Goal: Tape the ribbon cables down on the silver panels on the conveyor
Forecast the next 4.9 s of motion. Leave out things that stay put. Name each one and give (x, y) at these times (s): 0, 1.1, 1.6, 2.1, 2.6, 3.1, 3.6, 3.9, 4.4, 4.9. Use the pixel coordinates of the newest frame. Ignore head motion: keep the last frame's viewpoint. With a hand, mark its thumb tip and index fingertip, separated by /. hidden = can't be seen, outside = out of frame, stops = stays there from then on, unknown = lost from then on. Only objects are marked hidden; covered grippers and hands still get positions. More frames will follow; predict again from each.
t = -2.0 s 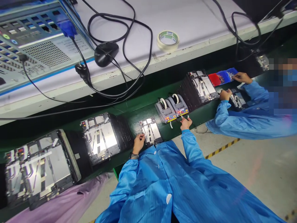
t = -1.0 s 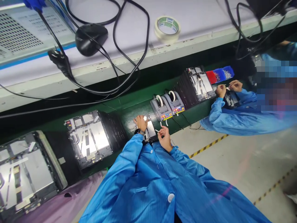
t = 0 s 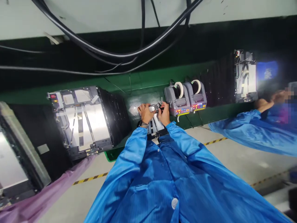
right hand: (160, 109)/(162, 102) (157, 108)/(160, 98) (158, 108)/(162, 97) (158, 112)/(156, 100) (157, 111)/(153, 99) (158, 111)/(152, 99) (157, 110)/(152, 99) (157, 111)/(152, 100) (156, 111)/(152, 98) (155, 110)/(156, 95)

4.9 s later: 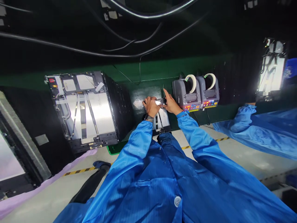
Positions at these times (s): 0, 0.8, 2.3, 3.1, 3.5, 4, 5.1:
left hand: (161, 104)/(157, 100) (161, 104)/(157, 100) (147, 111)/(145, 111) (146, 111)/(144, 110) (146, 111)/(146, 108) stops
right hand: (162, 105)/(164, 88) (163, 107)/(171, 95) (149, 108)/(142, 101) (150, 116)/(149, 111) (151, 117)/(149, 111) (151, 116)/(149, 111) (152, 116)/(149, 113)

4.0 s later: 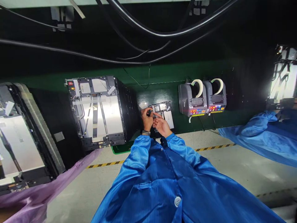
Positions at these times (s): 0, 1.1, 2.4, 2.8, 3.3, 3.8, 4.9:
white tape strip: (190, 119) (190, 119) (190, 119) (190, 120) (193, 120) (158, 112) (156, 110)
left hand: (152, 113)/(152, 110) (152, 112)/(154, 109) (153, 112)/(153, 109) (152, 116)/(150, 113) (150, 121)/(149, 119) (151, 117)/(152, 117) (152, 114)/(152, 117)
right hand: (157, 119)/(154, 113) (157, 118)/(154, 116) (189, 126)/(188, 123) (193, 118)/(192, 117) (192, 122)/(190, 122) (160, 118)/(159, 117) (158, 115)/(158, 113)

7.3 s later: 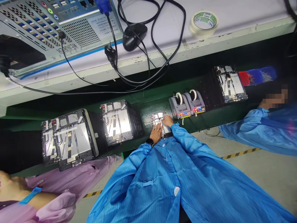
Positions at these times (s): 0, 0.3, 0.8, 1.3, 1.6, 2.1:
left hand: (161, 133)/(163, 125) (161, 133)/(163, 125) (161, 133)/(163, 126) (157, 131)/(157, 123) (158, 131)/(156, 123) (157, 128)/(153, 124)
right hand: (163, 120)/(163, 120) (163, 120)/(163, 120) (156, 121)/(161, 120) (169, 122)/(172, 123) (169, 128)/(170, 126) (168, 127)/(169, 125)

